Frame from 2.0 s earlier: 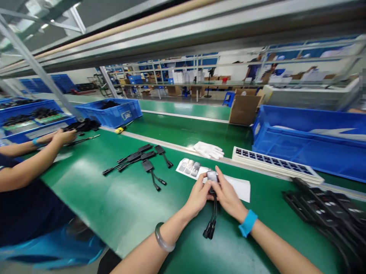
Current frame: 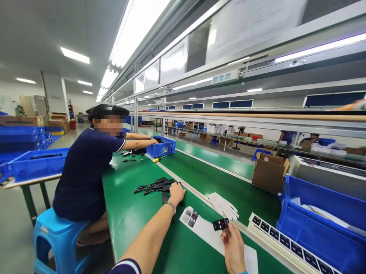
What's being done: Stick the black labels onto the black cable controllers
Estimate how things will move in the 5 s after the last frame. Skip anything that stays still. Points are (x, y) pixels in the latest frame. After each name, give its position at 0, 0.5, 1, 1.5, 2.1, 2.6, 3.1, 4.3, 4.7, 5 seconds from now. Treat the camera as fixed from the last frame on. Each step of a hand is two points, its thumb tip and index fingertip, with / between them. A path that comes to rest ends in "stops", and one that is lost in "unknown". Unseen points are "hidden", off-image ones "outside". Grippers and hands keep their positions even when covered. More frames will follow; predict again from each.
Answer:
black cable controller: (180, 188) (197, 197) (212, 232) (215, 235) (214, 236) (215, 237) (215, 237) (212, 228) (273, 252) outside
black label: (221, 225) (223, 224) (216, 231) (215, 232) (215, 234) (216, 236) (216, 236) (213, 225) hidden hidden
left hand: (186, 188)/(182, 185) (203, 201)/(200, 203) (215, 245)/(213, 228) (216, 248)/(216, 229) (216, 245)/(216, 231) (217, 245)/(217, 232) (215, 246)/(215, 232) (211, 222)/(213, 222) (218, 251)/(225, 239) outside/(230, 259)
right hand: (229, 221)/(228, 225) (230, 219)/(229, 225) (219, 224)/(223, 228) (216, 226)/(220, 228) (216, 226)/(221, 228) (216, 226)/(221, 228) (216, 227)/(220, 225) (207, 234)/(215, 214) (277, 264)/(266, 240) outside

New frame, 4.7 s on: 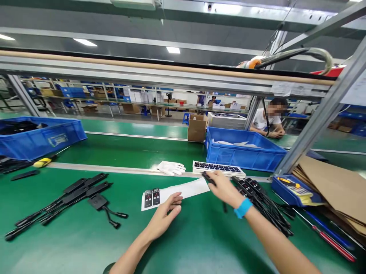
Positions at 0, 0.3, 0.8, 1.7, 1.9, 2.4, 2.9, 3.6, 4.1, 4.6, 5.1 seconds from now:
black cable controller: (209, 180) (247, 183) hidden hidden hidden hidden hidden hidden hidden hidden hidden
black cable controller: (98, 202) (98, 202) (98, 202) (123, 192) (158, 196) (173, 199) (174, 200) (175, 200) (174, 201) (171, 199) (172, 198)
black label: (156, 197) (156, 197) (156, 197) (178, 191) (178, 190) (175, 198) (176, 200) (176, 200) (176, 200) (171, 200) (172, 197)
left hand: (179, 206)/(181, 194) (186, 226)/(187, 203) (189, 226)/(184, 198) (126, 196)/(118, 189) (165, 195)/(162, 193) (177, 210)/(175, 192) (177, 211)/(177, 192) (179, 210)/(178, 192) (178, 211)/(176, 194) (169, 194)/(174, 191) (173, 196)/(176, 192)
right hand: (212, 184)/(205, 175) (258, 186)/(249, 178) (161, 189)/(159, 189) (182, 186)/(184, 187) (182, 184)/(185, 185) (175, 191)/(177, 189) (175, 192)/(176, 190) (174, 193)/(177, 190) (173, 193)/(178, 189) (165, 216)/(169, 188) (173, 196)/(170, 188)

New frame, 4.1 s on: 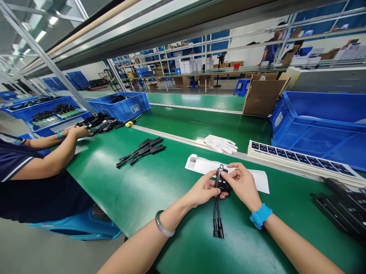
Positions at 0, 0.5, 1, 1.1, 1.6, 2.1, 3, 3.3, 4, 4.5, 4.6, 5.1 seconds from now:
black cable controller: (221, 180) (218, 178) (219, 177) (219, 175) (219, 176) (220, 176) (270, 158) (363, 197) hidden hidden hidden hidden
black cable controller: hidden hidden hidden hidden hidden hidden hidden hidden (147, 151) (150, 144) (159, 145) (222, 181)
black label: (192, 162) (192, 162) (192, 162) (192, 162) (192, 162) (192, 162) (192, 162) (192, 162) (189, 160) (228, 177) (230, 174) (234, 181)
left hand: (226, 193)/(225, 174) (217, 172)/(222, 170) (222, 176)/(225, 171) (223, 180)/(226, 171) (224, 185)/(227, 170) (223, 183)/(226, 170) (218, 181)/(220, 168) (226, 191)/(226, 177) (237, 202)/(232, 178) (157, 151)/(159, 140) (165, 150)/(164, 140) (230, 190)/(224, 176)
right hand: (222, 171)/(227, 168) (211, 192)/(216, 164) (221, 175)/(217, 164) (222, 174)/(218, 163) (222, 175)/(219, 164) (223, 175)/(219, 163) (271, 170)/(267, 152) outside (194, 155)/(195, 157) (238, 173)/(236, 173) (241, 170)/(239, 172) (239, 170)/(240, 171)

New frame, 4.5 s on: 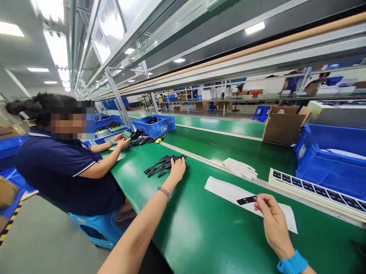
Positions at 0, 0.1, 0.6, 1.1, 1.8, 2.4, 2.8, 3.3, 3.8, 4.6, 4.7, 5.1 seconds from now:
black cable controller: (178, 160) (185, 161) (242, 201) (246, 203) (246, 204) (245, 202) (241, 202) (255, 192) outside outside stops
black label: (248, 200) (249, 197) (254, 204) (248, 205) (249, 207) (246, 204) (241, 202) (253, 190) hidden hidden hidden hidden
white label backing sheet: (246, 199) (246, 199) (246, 199) (246, 199) (246, 199) (246, 199) (246, 199) (246, 199) (246, 199) (238, 195) (237, 194) (249, 175)
left hand: (181, 166)/(184, 157) (189, 166)/(188, 157) (250, 212)/(243, 199) (254, 220)/(248, 203) (254, 220)/(248, 204) (246, 208)/(246, 202) (245, 202)/(243, 201) (238, 192)/(240, 188) (246, 211)/(248, 206) (244, 215)/(247, 218) stops
right hand: (258, 198)/(256, 198) (261, 195)/(259, 197) (258, 195)/(259, 196) (249, 198)/(251, 198) (248, 198)/(250, 198) (242, 206)/(245, 196) (245, 202)/(238, 193) (256, 201)/(251, 183) outside (270, 222)/(271, 204) (269, 221)/(269, 193) (273, 191)/(280, 196)

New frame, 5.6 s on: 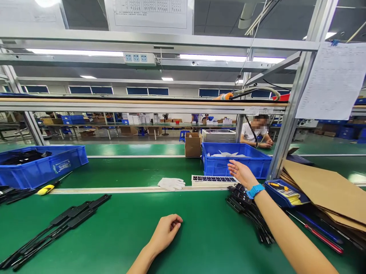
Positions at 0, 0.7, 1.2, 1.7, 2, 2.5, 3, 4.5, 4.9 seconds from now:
bunch of black cable controllers: hidden (231, 221) (222, 237) (223, 236) (223, 238) (225, 235) (225, 232) (228, 230) (224, 229)
left hand: (180, 223)/(183, 225) (220, 231)/(214, 205) (227, 246)/(225, 234) (230, 250)/(229, 232) (230, 253)/(229, 235) (225, 247)/(225, 215) (226, 251)/(224, 213) (227, 249)/(225, 216) (224, 243)/(224, 213)
right hand: (232, 160)/(229, 164) (245, 225)/(241, 224) (247, 218)/(247, 220) (253, 223)/(255, 224) (249, 219)/(246, 211) (227, 225)/(227, 230) (238, 235)/(242, 235) (246, 222)/(244, 225) (225, 255)/(224, 210)

